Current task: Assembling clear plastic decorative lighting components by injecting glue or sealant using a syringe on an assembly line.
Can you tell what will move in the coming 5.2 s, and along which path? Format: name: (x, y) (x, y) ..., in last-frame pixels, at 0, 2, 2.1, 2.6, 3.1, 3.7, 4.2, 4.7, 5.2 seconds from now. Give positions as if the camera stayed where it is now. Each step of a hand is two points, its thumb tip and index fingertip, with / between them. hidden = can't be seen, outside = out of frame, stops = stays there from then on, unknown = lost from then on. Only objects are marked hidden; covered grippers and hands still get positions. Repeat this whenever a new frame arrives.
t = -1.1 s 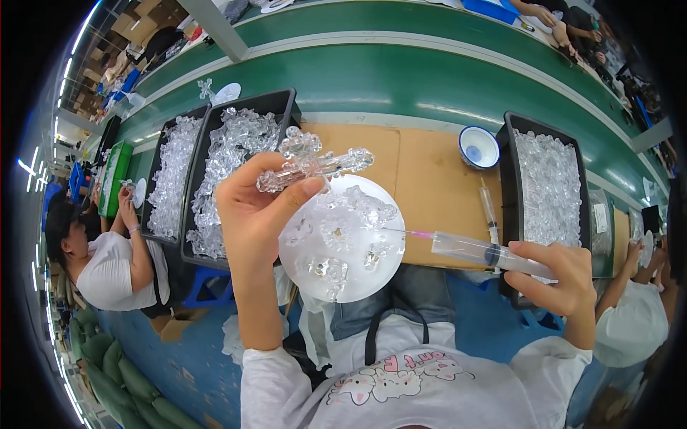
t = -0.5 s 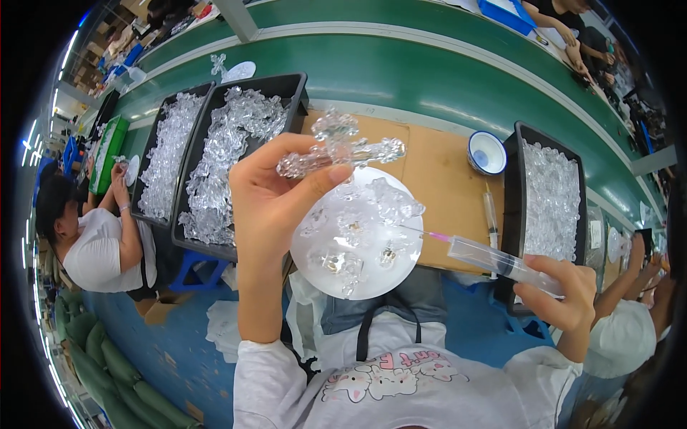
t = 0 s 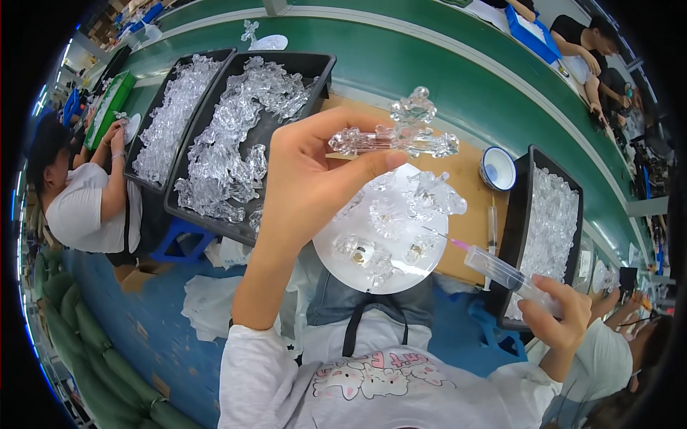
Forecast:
white round base with clear cross and figures: (382, 218) (362, 223) (359, 224) (355, 234) (354, 235) (356, 230) (358, 180) (375, 184) (375, 184)
syringe with pink needle hub: (508, 277) (500, 278) (498, 279) (496, 289) (494, 289) (491, 288) (479, 262) (478, 251) (477, 257)
left hand: (400, 160)/(391, 134) (376, 162)/(367, 142) (372, 166)/(364, 146) (332, 185)/(326, 152) (327, 186)/(318, 155) (329, 179)/(319, 150) (345, 160)/(343, 148) (371, 178)/(380, 162) (372, 170)/(376, 169)
right hand: (529, 306)/(528, 307) (522, 308)/(522, 305) (518, 309)/(518, 305) (522, 317)/(518, 313) (518, 316)/(517, 315) (518, 316)/(517, 313) (482, 300)/(484, 291) (476, 286)/(480, 278) (475, 290)/(479, 282)

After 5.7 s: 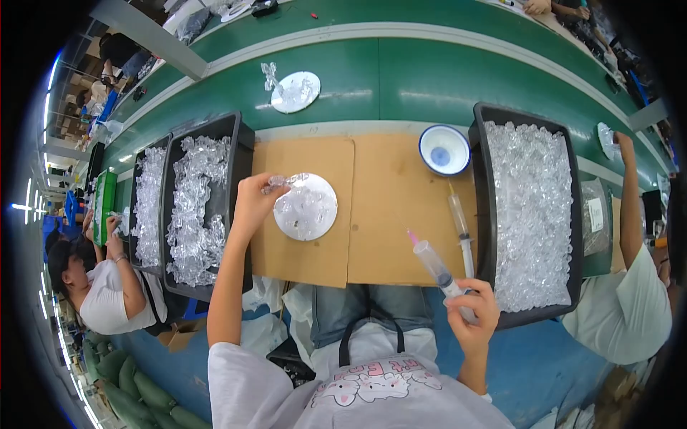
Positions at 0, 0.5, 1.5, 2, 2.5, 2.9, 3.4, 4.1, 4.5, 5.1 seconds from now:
white round base with clear cross and figures: (305, 205) (358, 77) (358, 105) stops
white round base with clear cross and figures: (294, 91) (294, 91) (316, 201) (309, 203) stops
syringe with pink needle hub: (440, 273) (416, 238) hidden hidden (436, 243) stops
clear plastic figurine: hidden hidden hidden (225, 171) (317, 236) (348, 159) (338, 165) (337, 166) (332, 178) (337, 168)
left hand: (285, 188)/(282, 178) (353, 56)/(347, 51) (294, 180)/(294, 167) (298, 224)/(277, 208) (316, 242)/(316, 217) (315, 246)/(296, 229) (318, 245)/(308, 231) stops
right hand: (452, 306)/(453, 304) (424, 264)/(430, 248) (241, 167)/(239, 156) (232, 172)/(224, 164) (311, 263)/(309, 227) (345, 167)/(346, 152) (336, 167)/(341, 157) (337, 174)/(340, 160) (331, 183)/(331, 167) (337, 171)/(339, 160)

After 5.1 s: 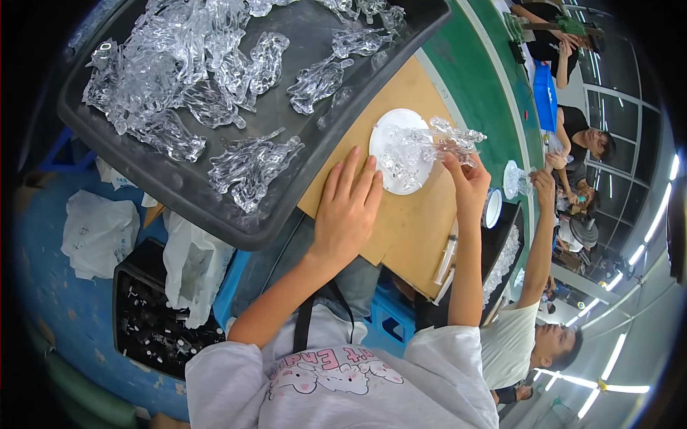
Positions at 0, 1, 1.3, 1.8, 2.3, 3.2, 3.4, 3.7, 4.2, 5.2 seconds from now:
left hand: (373, 198)/(376, 176) (373, 198)/(376, 177) (373, 197)/(376, 178) (373, 199)/(376, 178) (371, 200)/(376, 179) (391, 185)/(389, 144) (391, 182)/(391, 141) (389, 181)/(388, 141) (392, 185)/(390, 142) (385, 186)/(384, 144)
right hand: (449, 156)/(450, 146) (443, 159)/(451, 147) (448, 160)/(453, 148) (453, 154)/(449, 147) (441, 162)/(448, 150) (433, 162)/(439, 149) (434, 163)/(440, 150) (434, 161)/(439, 147) (447, 155)/(442, 151) (428, 160)/(433, 147)

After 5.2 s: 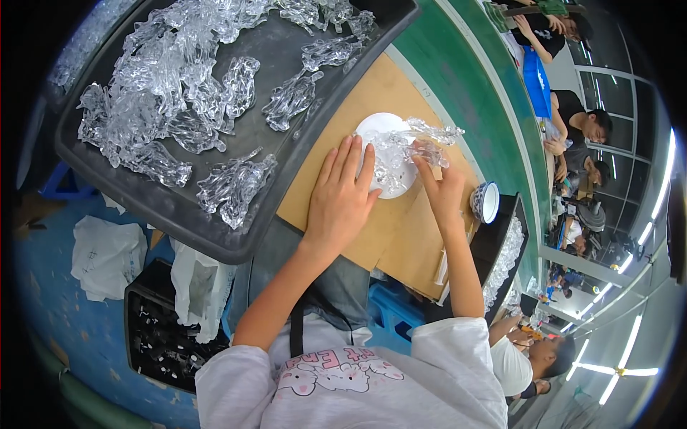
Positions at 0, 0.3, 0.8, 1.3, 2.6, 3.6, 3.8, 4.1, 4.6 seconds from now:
white round base with clear cross and figures: (386, 154) (386, 154) (386, 154) (386, 154) (386, 154) (393, 160) (388, 155) (415, 162) (459, 188)
syringe with pink needle hub: (451, 249) (451, 249) (451, 249) (451, 249) (451, 249) (451, 249) (451, 249) (450, 238) (486, 279)
clear plastic figurine: (423, 152) (435, 151) (397, 149) (397, 149) (397, 149) (398, 157) (394, 150) (422, 155) (470, 179)
small clear plastic ornament: hidden hidden hidden (466, 249) (418, 244) (400, 176) (400, 175) (425, 181) (463, 209)
left hand: (376, 191)/(370, 150) (380, 187)/(375, 145) (344, 172)/(340, 139) (362, 117)/(361, 88) (414, 243)/(415, 194) (408, 135)/(403, 126) (401, 128)/(397, 117) (430, 118)/(424, 107) (487, 117)/(480, 98)
right hand: (418, 161)/(422, 147) (421, 161)/(429, 145) (482, 261)/(486, 254) (463, 254)/(471, 243) (426, 260)/(424, 240) (400, 177)/(408, 178) (408, 198)/(425, 189) (437, 255)/(456, 242) (482, 307)/(491, 294)

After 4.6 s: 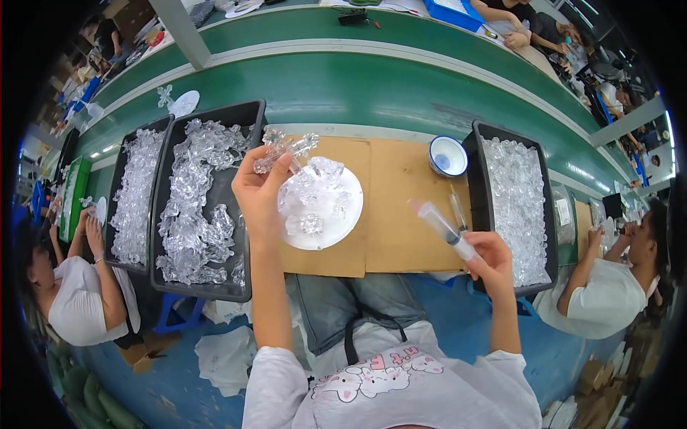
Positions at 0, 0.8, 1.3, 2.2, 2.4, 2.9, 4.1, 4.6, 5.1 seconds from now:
white round base with clear cross and figures: (318, 201) (300, 221) (292, 226) (300, 231) (312, 230) (339, 243) (337, 257) (335, 261) (333, 263)
syringe with pink needle hub: (449, 233) (448, 253) (451, 270) (448, 275) (473, 263) (471, 264) (473, 282) (481, 290) (479, 295)
clear plastic figurine: (313, 192) (295, 210) (285, 213) (293, 221) (305, 219) (331, 237) (329, 249) (327, 253) (325, 258)
small clear plastic ornament: (339, 207) (328, 231) (323, 237) (331, 244) (337, 245) (354, 268) (356, 283) (354, 289) (351, 291)
left hand: (286, 155)/(279, 148) (266, 155)/(253, 137) (251, 156)/(243, 143) (269, 162)/(256, 144) (279, 160)/(267, 144) (295, 175)/(277, 159) (288, 204)/(265, 178) (280, 208)/(260, 184) (276, 214)/(257, 187)
right hand: (469, 260)/(471, 241) (500, 273)/(486, 263) (508, 295)/(491, 291) (501, 300)/(487, 294) (514, 285)/(506, 282) (513, 284)/(510, 281) (511, 305)/(511, 298) (519, 308)/(518, 307) (520, 310)/(516, 323)

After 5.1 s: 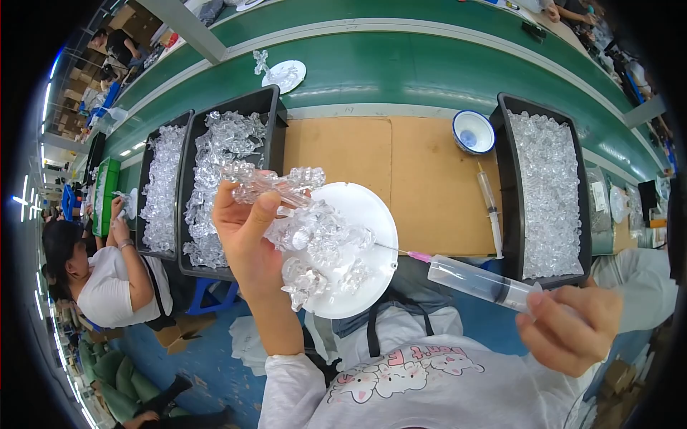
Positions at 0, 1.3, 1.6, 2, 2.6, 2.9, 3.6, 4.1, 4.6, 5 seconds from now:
white round base with clear cross and figures: (333, 247) (338, 246) (340, 231) (350, 193) (355, 188) stops
white round base with clear cross: (283, 76) (283, 76) (283, 76) (283, 76) (283, 76) (283, 76) (283, 76) (283, 76) (283, 76) (413, 47)
syringe with pink needle hub: (492, 287) (483, 278) (484, 262) (475, 237) (436, 217) (429, 214) (451, 189) (461, 185) stops
syringe with yellow needle hub: (492, 209) (492, 209) (492, 209) (492, 209) (492, 209) (492, 209) (492, 209) (492, 209) (488, 210) (481, 225)
clear plastic figurine: (324, 241) (331, 238) (336, 226) (347, 189) hidden hidden hidden (346, 188) stops
small clear plastic ornament: (355, 276) (363, 269) (364, 249) (366, 199) stops
left hand: (273, 199)/(256, 175) (289, 201)/(274, 180) (308, 192)/(294, 178) (336, 174)/(329, 166) (358, 181)/(361, 175) (357, 180)/(361, 177) (357, 186)/(367, 177) (333, 175)/(297, 144) (379, 52)/(352, 45) (379, 50)/(367, 49)
right hand: (538, 308)/(529, 324) (534, 297)/(522, 305) (529, 297)/(523, 293) (502, 266)/(496, 256) (462, 238)/(457, 226) (456, 234)/(450, 221) (459, 219)/(456, 203) (492, 215)/(493, 195) (488, 226)/(491, 211) (478, 243)/(484, 228)

